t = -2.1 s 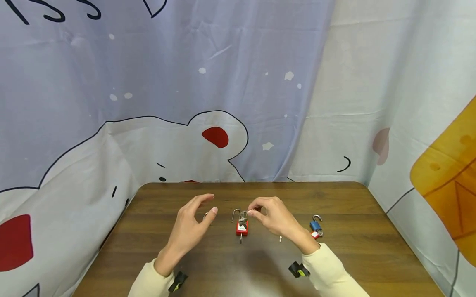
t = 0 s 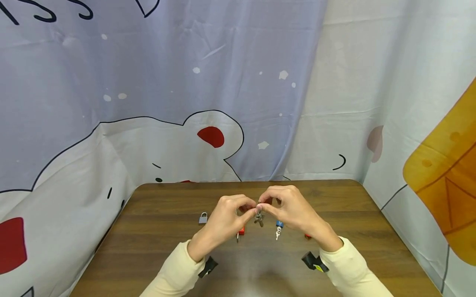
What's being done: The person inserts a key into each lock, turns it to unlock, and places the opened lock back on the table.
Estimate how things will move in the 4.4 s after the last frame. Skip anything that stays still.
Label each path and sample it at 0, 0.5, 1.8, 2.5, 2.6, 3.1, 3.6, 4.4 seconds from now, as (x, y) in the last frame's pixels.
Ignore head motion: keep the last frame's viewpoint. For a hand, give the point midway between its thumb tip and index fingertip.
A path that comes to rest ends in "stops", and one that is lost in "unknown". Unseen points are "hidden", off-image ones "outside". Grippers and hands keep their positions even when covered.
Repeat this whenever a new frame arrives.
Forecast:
bunch of silver keys: (259, 216) (259, 215) (257, 217) (272, 211) (276, 212) (280, 215) (279, 218) (275, 221)
left hand: (256, 208) (255, 207) (251, 209) (229, 194) (225, 194) (205, 204) (203, 217) (204, 217)
right hand: (256, 205) (255, 202) (253, 210) (268, 207) (271, 207) (277, 210) (275, 214) (272, 216)

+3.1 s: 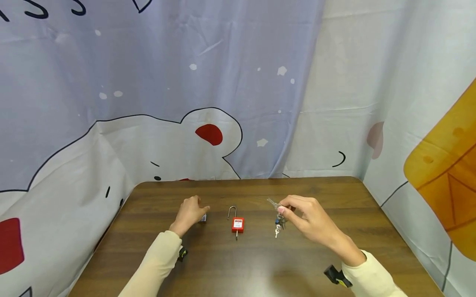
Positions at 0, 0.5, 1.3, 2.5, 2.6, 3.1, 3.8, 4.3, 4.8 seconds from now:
bunch of silver keys: (279, 214) (277, 217) (274, 220) (275, 220) (275, 219) (272, 218) (264, 217) (256, 219) (254, 221)
small gray padlock: (204, 218) (203, 215) (203, 215) (201, 215) (203, 212) (213, 196) (224, 191) (229, 193) (236, 195)
left hand: (204, 203) (202, 215) (203, 215) (201, 214) (202, 210) (214, 195) (227, 189) (231, 189) (237, 191)
right hand: (275, 210) (273, 213) (271, 215) (272, 214) (272, 213) (268, 212) (261, 211) (254, 213) (251, 213)

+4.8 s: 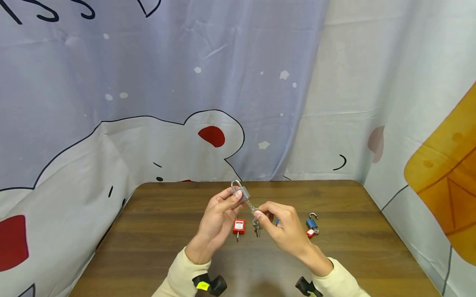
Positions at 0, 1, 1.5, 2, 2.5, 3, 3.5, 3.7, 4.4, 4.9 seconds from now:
bunch of silver keys: (256, 221) (255, 224) (255, 227) (260, 227) (260, 227) (255, 231) (251, 239) (251, 240) (252, 242) hidden
small gray padlock: (241, 191) (246, 198) (249, 202) (252, 206) (255, 209) (254, 211) (254, 218) stops
left hand: (239, 191) (244, 197) (248, 201) (251, 204) (254, 207) (254, 211) (255, 219) (255, 221) (256, 223) (253, 220)
right hand: (253, 213) (252, 215) (253, 215) (254, 219) (253, 214) (263, 199) (255, 208) (253, 214) stops

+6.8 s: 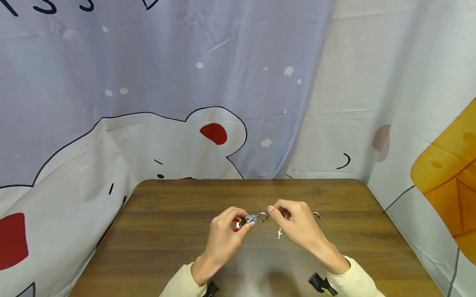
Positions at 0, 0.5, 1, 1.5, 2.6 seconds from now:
bunch of silver keys: (237, 226) (236, 235) (221, 231) (214, 237) hidden
small gray padlock: (254, 218) (243, 215) (226, 216) (217, 221) hidden
left hand: (249, 218) (240, 216) (223, 217) (215, 219) unknown
right hand: (267, 211) (267, 209) (264, 222) (264, 229) unknown

